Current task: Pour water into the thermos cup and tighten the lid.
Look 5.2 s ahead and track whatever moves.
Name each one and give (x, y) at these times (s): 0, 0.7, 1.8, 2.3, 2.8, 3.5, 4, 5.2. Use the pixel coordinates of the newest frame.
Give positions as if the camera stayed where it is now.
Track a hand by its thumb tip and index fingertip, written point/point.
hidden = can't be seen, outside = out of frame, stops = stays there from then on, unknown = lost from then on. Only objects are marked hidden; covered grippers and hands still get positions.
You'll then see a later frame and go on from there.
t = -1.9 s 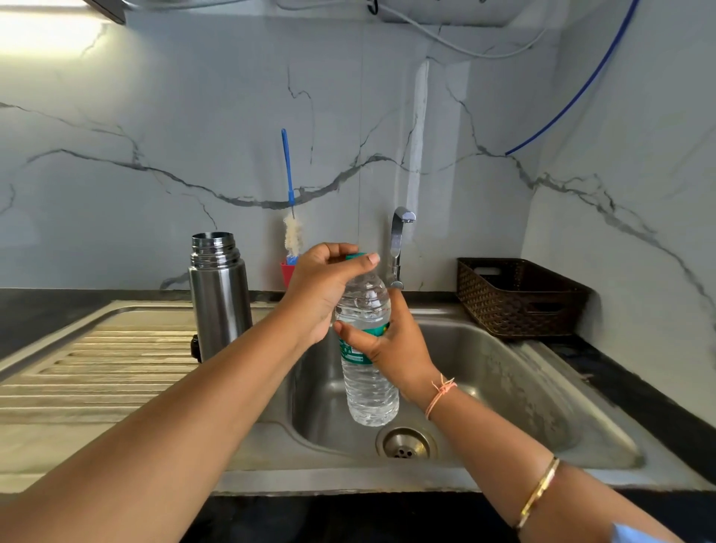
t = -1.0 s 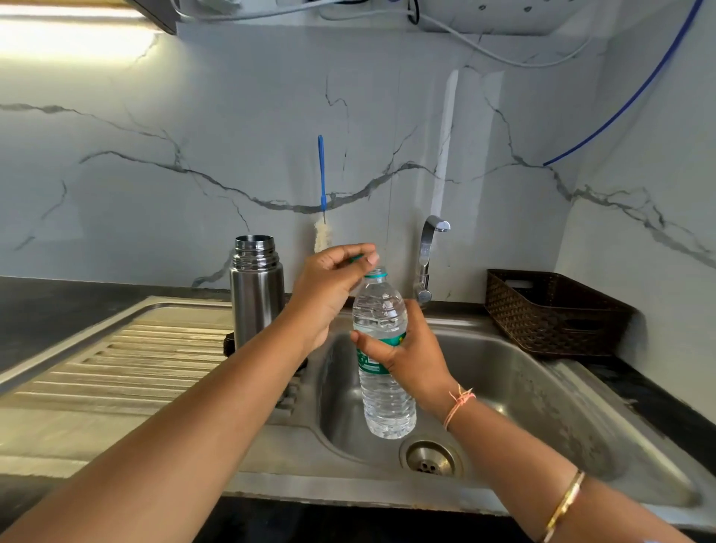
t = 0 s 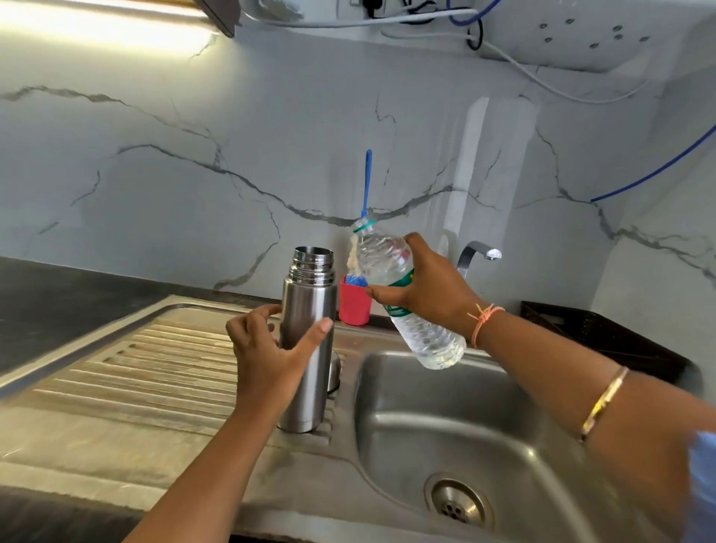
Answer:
clear plastic water bottle with green label: (405, 296) (409, 278) (411, 282) (414, 278) (413, 276) (414, 274) (415, 273) (415, 264)
left hand: (337, 321)/(280, 305) (329, 347)/(286, 319) (329, 348)/(290, 312) (340, 356)/(291, 312) (338, 356)/(293, 312) (340, 359)/(290, 309) (334, 359)/(292, 308) (344, 359)/(291, 305)
right hand: (362, 287)/(390, 250) (364, 287)/(373, 228) (368, 292)/(373, 234) (372, 289)/(376, 226) (371, 287)/(374, 228) (372, 286)/(377, 227) (375, 285)/(376, 225) (378, 279)/(378, 215)

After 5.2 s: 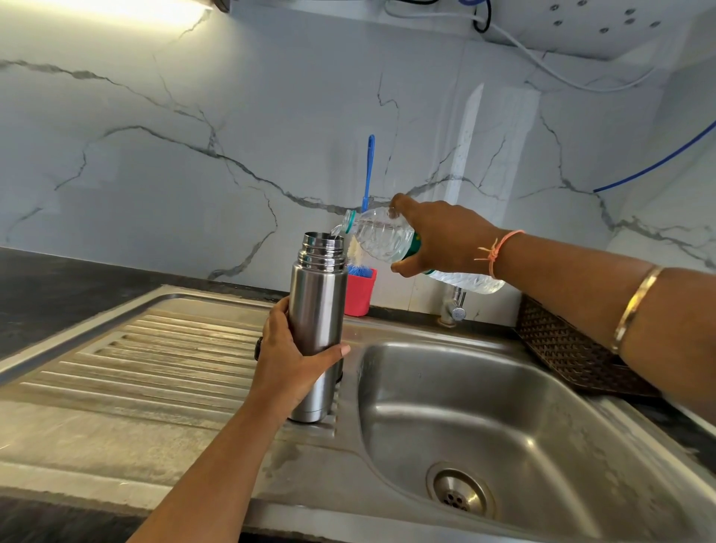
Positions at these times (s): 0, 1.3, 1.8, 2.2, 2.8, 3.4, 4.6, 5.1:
clear plastic water bottle with green label: (425, 252) (425, 245) (426, 241) (427, 232) (428, 227) stops
right hand: (386, 266)/(387, 201) (391, 264)/(386, 197) (392, 256)/(387, 191) (396, 251)/(389, 185) (395, 245)/(389, 180) (398, 245)/(391, 179) (396, 244)/(387, 179) (396, 242)/(386, 176)

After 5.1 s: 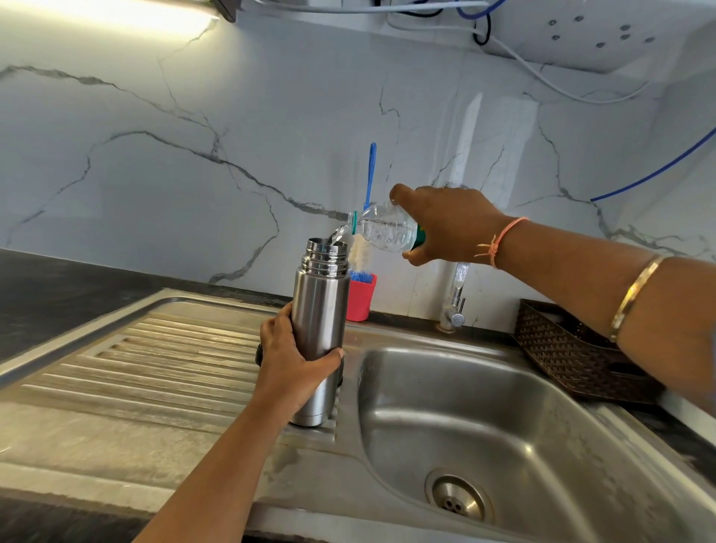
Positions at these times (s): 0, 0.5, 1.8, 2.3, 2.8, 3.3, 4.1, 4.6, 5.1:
clear plastic water bottle with green label: (427, 231) (428, 230) (428, 225) (428, 224) (431, 219) (430, 213) (427, 202) (408, 178) (394, 155)
right hand: (398, 249)/(388, 184) (399, 248)/(389, 183) (398, 244)/(386, 179) (399, 243)/(386, 179) (399, 241)/(386, 176) (398, 235)/(384, 172) (400, 230)/(376, 172) (391, 210)/(351, 166) (393, 185)/(346, 163)

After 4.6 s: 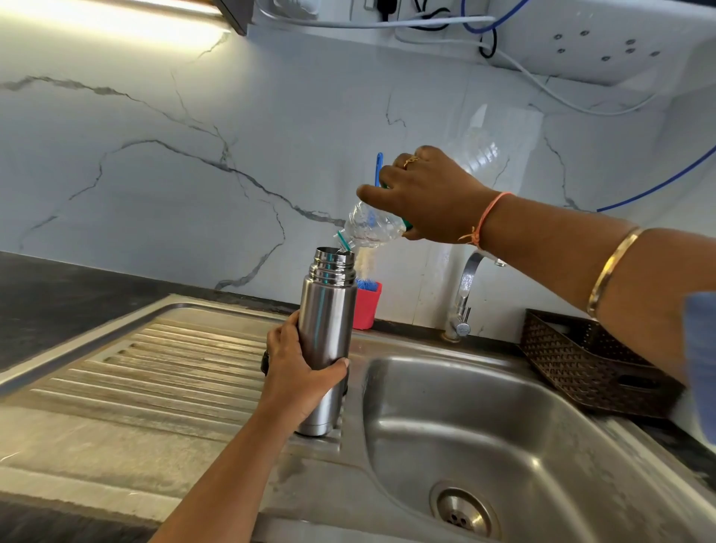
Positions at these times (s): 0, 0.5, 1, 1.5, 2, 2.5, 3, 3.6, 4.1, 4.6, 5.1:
clear plastic water bottle with green label: (415, 189) (402, 167) (398, 156) (395, 163) (400, 170) (410, 168) (418, 240) (447, 360) (505, 403) (513, 413) (516, 424)
small teal bottle cap: hidden hidden hidden hidden hidden hidden (296, 357) (293, 317) (415, 321) (457, 340) (460, 322)
left hand: (345, 359)/(305, 307) (344, 360)/(304, 309) (344, 361)/(303, 310) (344, 362)/(305, 310) (345, 361)/(304, 310) (344, 361)/(304, 312) (301, 333)/(315, 318) (285, 303)/(274, 290) (412, 291)/(401, 307) (469, 319)/(455, 315) (451, 319)/(459, 312)
right hand: (398, 220)/(360, 177) (400, 196)/(354, 174) (406, 191)/(350, 169) (404, 202)/(349, 176) (408, 199)/(354, 175) (413, 197)/(369, 164) (393, 259)/(392, 199) (405, 368)/(428, 306) (462, 415)/(478, 339) (461, 410)/(481, 346) (465, 395)/(482, 351)

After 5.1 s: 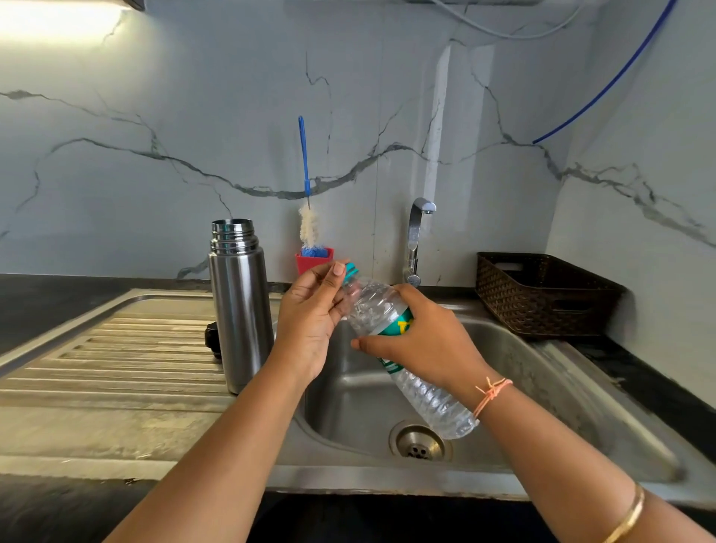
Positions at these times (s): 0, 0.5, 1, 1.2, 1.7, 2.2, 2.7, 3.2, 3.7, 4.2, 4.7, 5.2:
clear plastic water bottle with green label: (405, 355) (407, 351) (399, 359) (397, 349) (402, 357) (405, 329) (406, 329) (389, 350) (347, 351) (83, 371) (68, 297) (168, 257)
small teal bottle cap: (349, 271) (354, 268) (349, 274) (347, 277) (340, 284) hidden hidden hidden (369, 243) (166, 243) (116, 222) (194, 206)
left hand: (340, 269)/(347, 262) (346, 267)/(343, 250) (384, 269)/(404, 272) (376, 254)/(385, 257) (381, 272)/(396, 281) (356, 244)/(361, 259) (363, 245)/(366, 259) (368, 261)/(378, 279) (375, 383)/(339, 324) (189, 395)/(190, 334) (150, 320)/(120, 294) (211, 282)/(190, 263)
right hand: (352, 336)/(378, 295) (352, 336)/(377, 299) (354, 366)/(361, 308) (346, 349)/(367, 292) (356, 363)/(363, 294) (360, 343)/(385, 277) (360, 341)/(386, 279) (348, 356)/(368, 290) (328, 314)/(356, 280) (218, 310)/(262, 292) (188, 304)/(264, 251) (207, 304)/(240, 275)

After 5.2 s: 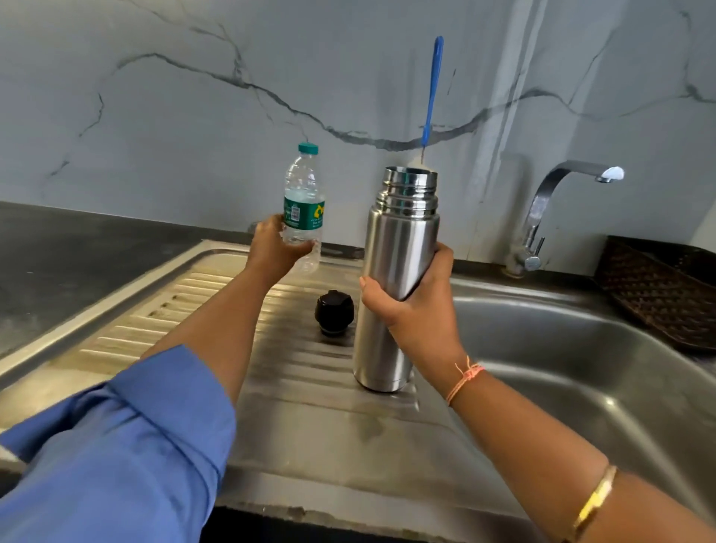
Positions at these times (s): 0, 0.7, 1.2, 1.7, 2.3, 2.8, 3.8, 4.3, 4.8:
clear plastic water bottle with green label: (303, 212) (294, 220) (314, 223) stops
small teal bottle cap: (308, 148) (291, 165) (297, 164) stops
black thermos stopper lid: (333, 312) (333, 312) (333, 312) (330, 314) (336, 130) (421, 130) (412, 172) (411, 177) (418, 177)
left hand: (313, 244)/(286, 219) (301, 250)/(283, 228) (292, 236)/(262, 206) (337, 331)/(340, 291) (328, 140)/(329, 115) (414, 145)/(404, 108) (441, 259)/(398, 212) (446, 256)/(402, 217) (447, 257)/(404, 215)
right hand: (358, 279)/(408, 245) (356, 284)/(406, 238) (354, 283)/(404, 241) (355, 285)/(401, 244) (441, 157)/(461, 143) (446, 108)/(444, 89) (390, 189)/(395, 137) (393, 184)/(391, 150) (408, 194)/(395, 156)

